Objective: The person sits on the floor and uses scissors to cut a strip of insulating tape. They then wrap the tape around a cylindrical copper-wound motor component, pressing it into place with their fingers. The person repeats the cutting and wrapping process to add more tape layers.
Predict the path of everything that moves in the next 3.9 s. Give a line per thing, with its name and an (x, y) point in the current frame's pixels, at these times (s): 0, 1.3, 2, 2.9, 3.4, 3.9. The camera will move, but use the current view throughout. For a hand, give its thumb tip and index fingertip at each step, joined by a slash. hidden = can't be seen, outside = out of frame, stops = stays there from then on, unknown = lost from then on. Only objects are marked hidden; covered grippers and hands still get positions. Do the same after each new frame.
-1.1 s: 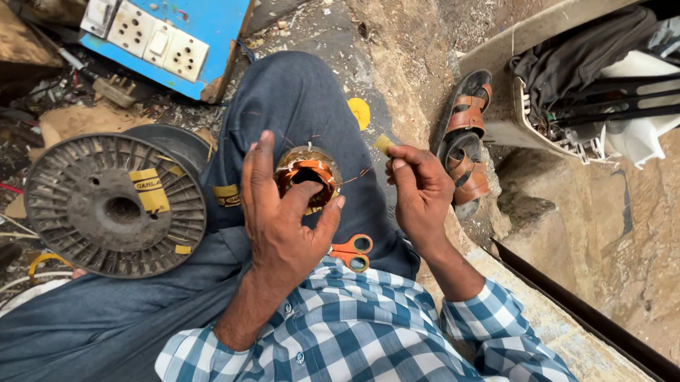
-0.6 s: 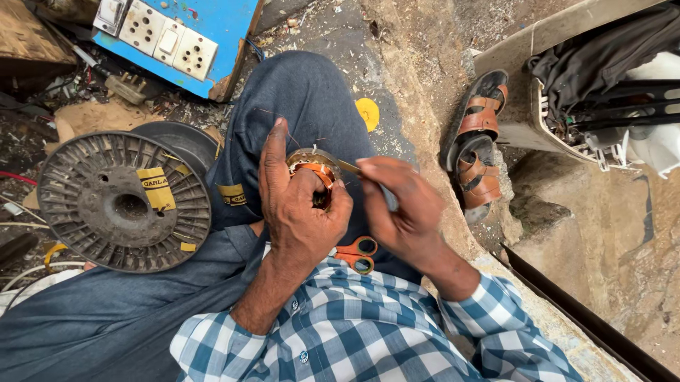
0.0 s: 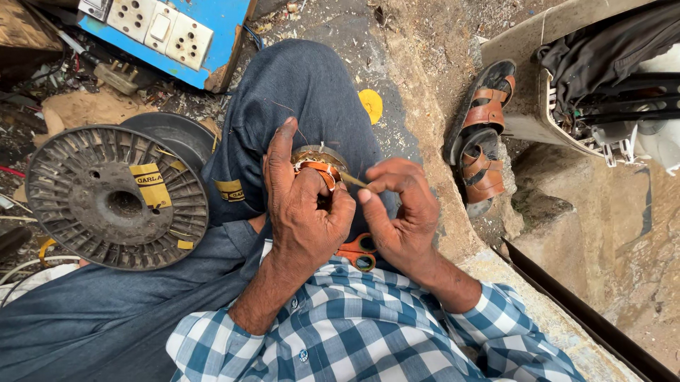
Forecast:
copper-wound motor stator: (319, 173) (325, 171) (327, 169) (320, 174) (334, 175) (330, 172)
left hand: (338, 184)/(321, 187) (340, 186)/(327, 188) (346, 185)/(330, 186) (308, 173)/(303, 156) (324, 176)/(322, 157) (322, 174)/(319, 156)
right hand: (365, 193)/(372, 188) (361, 194)/(360, 184) (365, 192)/(360, 179) (350, 181)/(343, 164) (358, 183)/(354, 166) (346, 182)/(347, 166)

